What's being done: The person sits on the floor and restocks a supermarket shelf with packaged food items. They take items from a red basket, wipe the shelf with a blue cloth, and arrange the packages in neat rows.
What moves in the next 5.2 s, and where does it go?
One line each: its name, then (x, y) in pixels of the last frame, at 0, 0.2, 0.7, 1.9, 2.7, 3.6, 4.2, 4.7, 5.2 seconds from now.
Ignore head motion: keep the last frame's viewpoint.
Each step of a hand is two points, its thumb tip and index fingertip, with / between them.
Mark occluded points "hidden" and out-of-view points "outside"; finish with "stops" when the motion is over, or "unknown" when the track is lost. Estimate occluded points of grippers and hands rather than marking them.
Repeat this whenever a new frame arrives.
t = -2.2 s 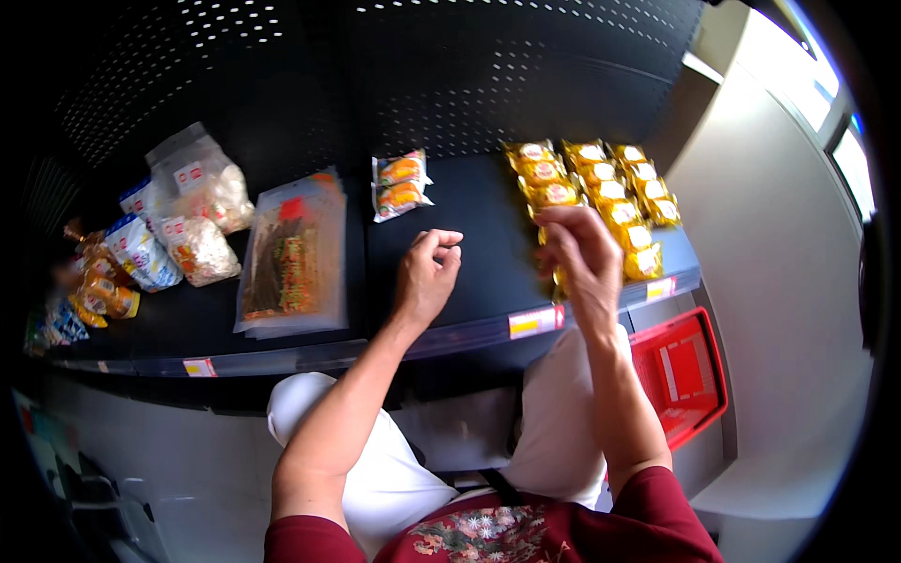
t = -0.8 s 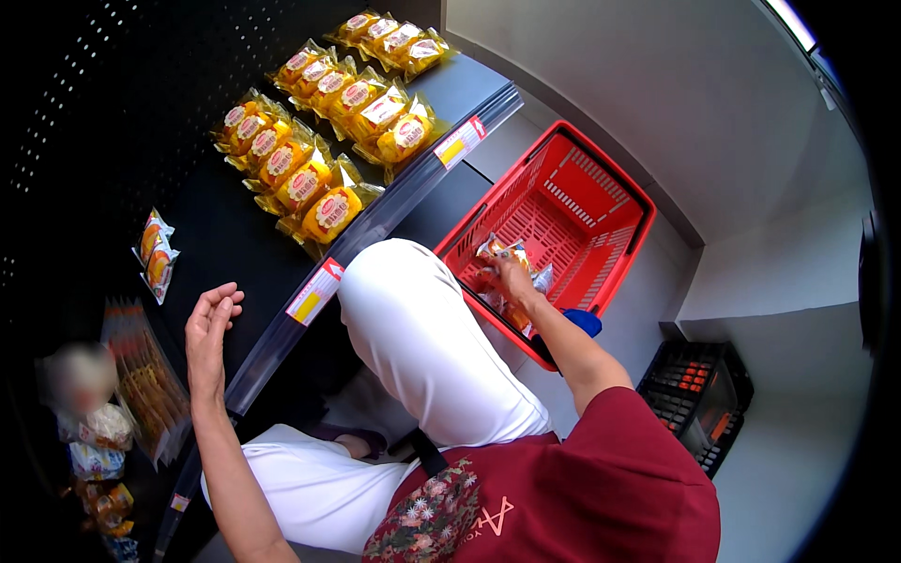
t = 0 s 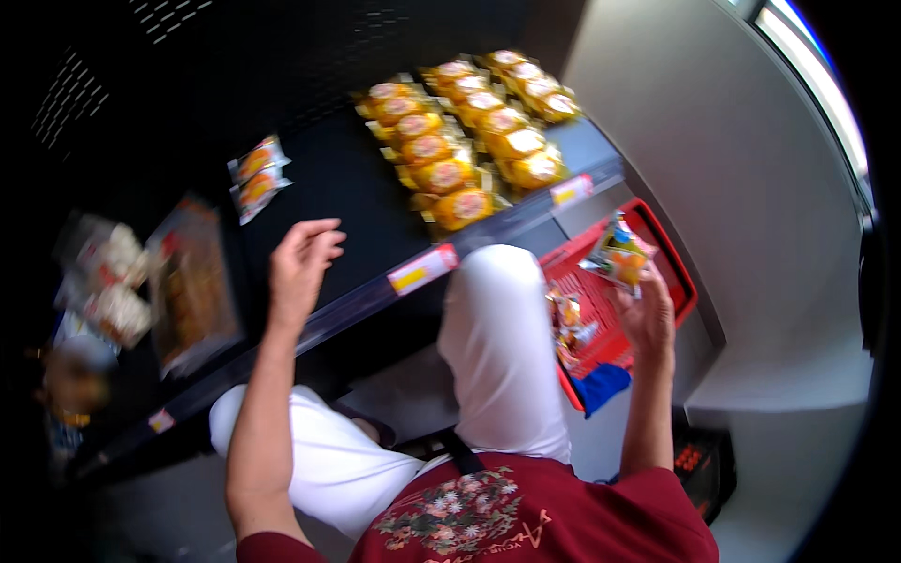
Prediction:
orange cake packet with white edges: (619, 255) (486, 221) (289, 220) (274, 213) (277, 212) (266, 215) stops
orange cake packet with white edges: hidden hidden hidden hidden hidden hidden (573, 335) (569, 341) (609, 299)
left hand: (326, 234)/(333, 226) (334, 242)/(343, 228) (270, 237)/(265, 231) (257, 220)/(243, 214) (268, 216)/(245, 212) (369, 266)/(349, 264) (350, 267)/(341, 279) (351, 264)/(345, 274) (352, 266)/(349, 275)
right hand: (639, 272)/(625, 246) (539, 216)/(516, 191) (313, 205)/(317, 202) (287, 200)/(301, 180) (293, 198)/(306, 175) (487, 167)/(470, 152) (583, 340)/(588, 319) (563, 341)/(583, 324) (614, 313)/(623, 288)

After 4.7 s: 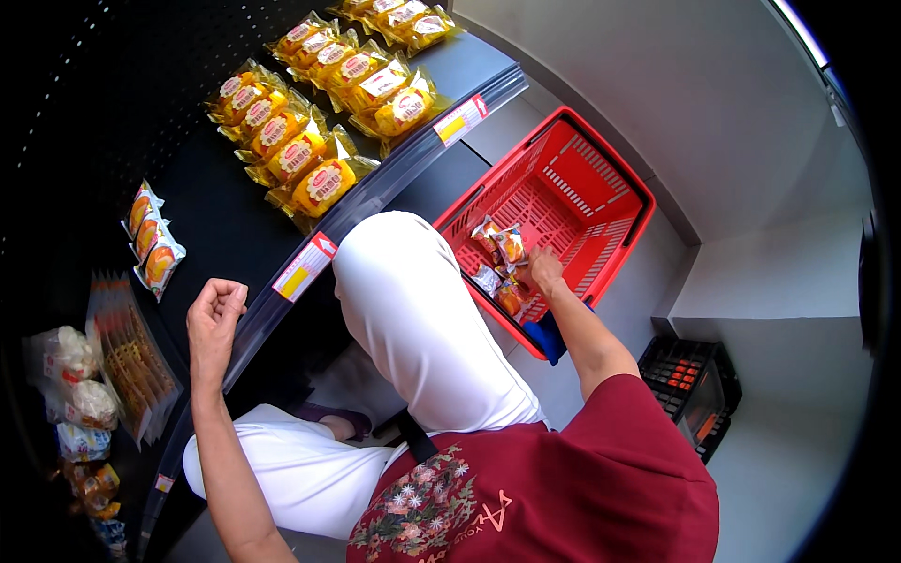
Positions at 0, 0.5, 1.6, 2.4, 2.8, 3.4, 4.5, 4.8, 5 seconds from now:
orange cake packet with white edges: (525, 273) (544, 230) (232, 316) (190, 279) (190, 277) (193, 272) (173, 293) stops
left hand: (241, 286)/(242, 295) (243, 287)/(246, 294) (243, 341)/(234, 304) (173, 300)/(164, 292) (175, 298)/(157, 291) (180, 296)/(162, 288) (274, 323)/(243, 288) (275, 328)/(242, 288) (279, 333)/(241, 290)
right hand: (518, 275)/(537, 251) (554, 244)/(560, 213) (209, 301)/(210, 268) (192, 270)/(209, 252) (190, 266)/(203, 235) (191, 263)/(201, 237) (525, 210)/(524, 202) (511, 258)/(526, 241) (502, 256)/(527, 231)

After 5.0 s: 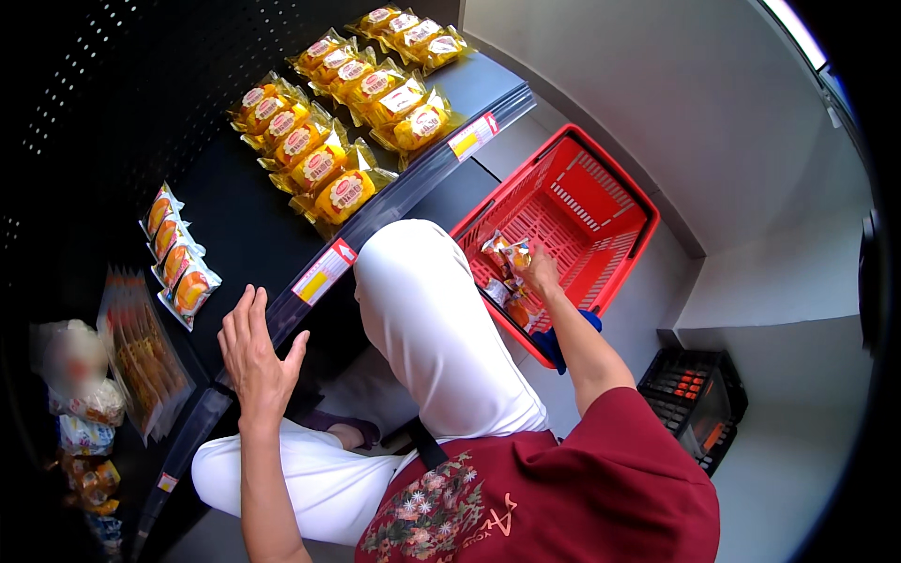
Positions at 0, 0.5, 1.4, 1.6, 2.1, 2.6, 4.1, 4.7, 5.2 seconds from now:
orange cake packet with white edges: (518, 256) (525, 259) (269, 345) (251, 349) (233, 344) (210, 326) stops
left hand: (295, 335)/(260, 291) (299, 340)/(260, 291) (277, 365)/(290, 311) (262, 356)/(263, 326) (237, 357)/(233, 348) (218, 348)/(200, 340) (223, 347)/(189, 330) (305, 336)/(283, 297) (305, 337)/(282, 289)
right hand: (513, 270)/(537, 245) (519, 256)/(530, 251) (335, 346)/(274, 286) (301, 363)/(243, 294) (262, 325)/(265, 299) (230, 298)/(243, 285) (232, 293)/(234, 280) (538, 239)/(536, 237) (514, 315)/(526, 303)

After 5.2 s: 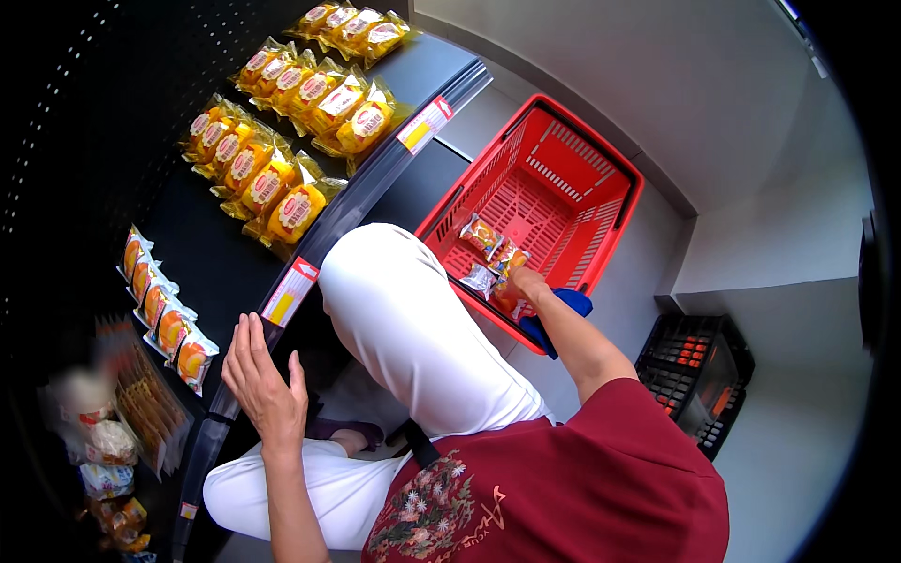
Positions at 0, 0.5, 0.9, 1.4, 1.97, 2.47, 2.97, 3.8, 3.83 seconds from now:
orange cake packet with white edges: (508, 296) (510, 267) (481, 231) (215, 342) (159, 235) (169, 190) (172, 188) (162, 195) (162, 195)
left hand: (286, 356)/(253, 315) (290, 353)/(255, 314) (291, 356)/(256, 323) (217, 363)/(208, 338) (160, 255)/(155, 262) (172, 201)/(167, 209) (177, 198)/(174, 206) (301, 318)/(258, 276) (298, 322)/(256, 276)
right hand: (504, 298)/(515, 285) (515, 274)/(516, 262) (507, 230)/(500, 192) (224, 319)/(228, 261) (169, 207)/(177, 203) (180, 180)/(186, 165) (179, 189)/(184, 170) (354, 99)/(334, 95) (401, 109)/(383, 103)

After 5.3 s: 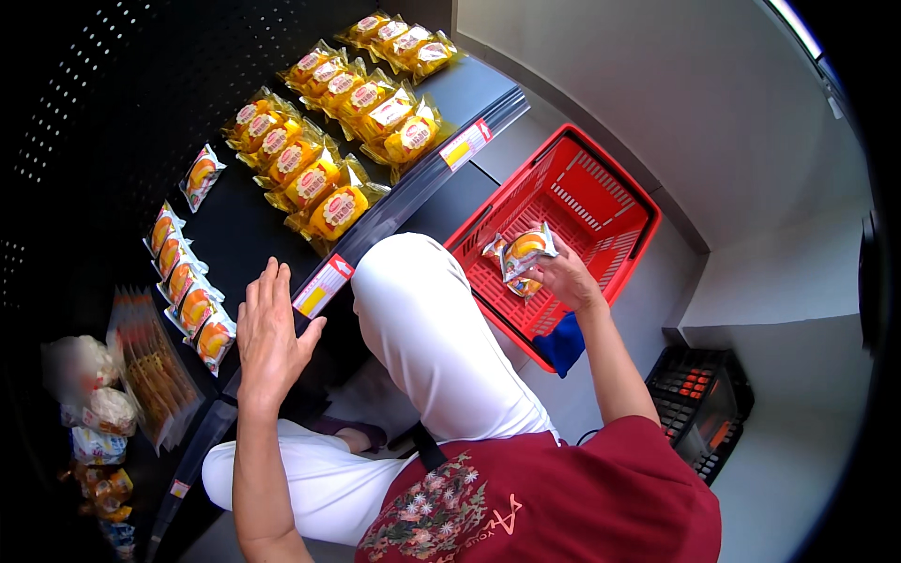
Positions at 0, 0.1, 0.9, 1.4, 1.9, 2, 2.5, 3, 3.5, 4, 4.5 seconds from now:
orange cake packet with white edges: (528, 253) (537, 249) (306, 294) (220, 207) (222, 187) (223, 185) (226, 185) (209, 201) stops
orange cake packet with white edges: hidden hidden hidden hidden hidden hidden hidden hidden (509, 295) (518, 281) (532, 277)
left hand: (313, 322)/(281, 268) (307, 315)/(279, 270) (287, 328)/(281, 313) (202, 233)/(194, 230) (215, 202)/(201, 204) (215, 199)/(200, 202) (216, 199)/(207, 199) (252, 253)/(234, 236) (311, 317)/(282, 279) (308, 334)/(274, 280) (321, 337)/(282, 280)
right hand: (541, 258)/(532, 229) (561, 254)/(539, 216) (305, 317)/(307, 242) (220, 214)/(239, 174) (225, 189)/(237, 171) (225, 189)/(237, 171) (228, 191)/(236, 171) (222, 192)/(225, 177) (511, 171)/(500, 160) (507, 275)/(521, 253) (508, 261)/(514, 259)

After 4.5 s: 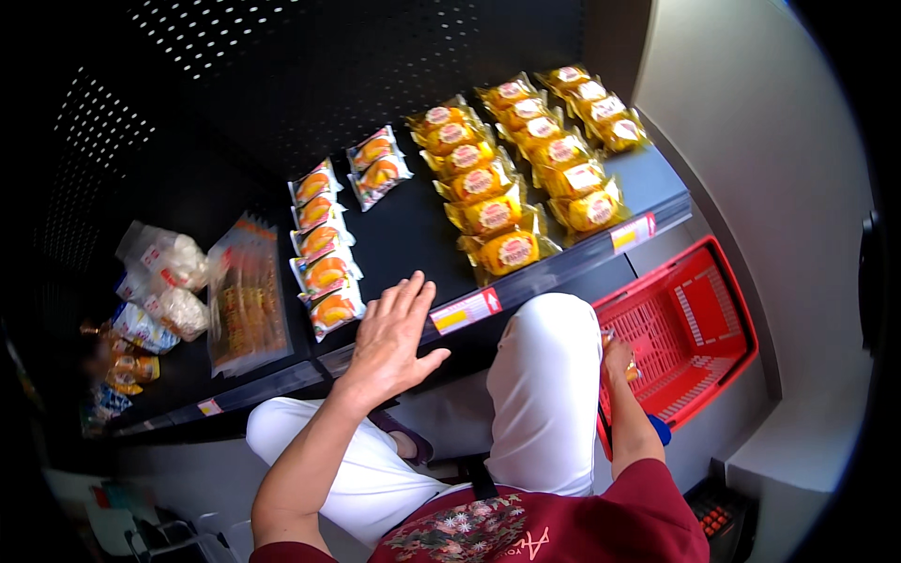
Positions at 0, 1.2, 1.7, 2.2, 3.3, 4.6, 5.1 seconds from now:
orange cake packet with white edges: (625, 366) (394, 266) (375, 221) (387, 192) (387, 202) stops
left hand: (441, 350)/(429, 285) (431, 302)/(443, 292) (383, 240)/(379, 226) (404, 208)/(381, 202) (400, 210)/(374, 198) (359, 182)/(353, 174) (386, 215)/(366, 192)
right hand: (611, 342)/(616, 343) (432, 249)/(443, 208) (414, 203)/(429, 186) (401, 185)/(414, 160) (402, 187)/(418, 172) stops

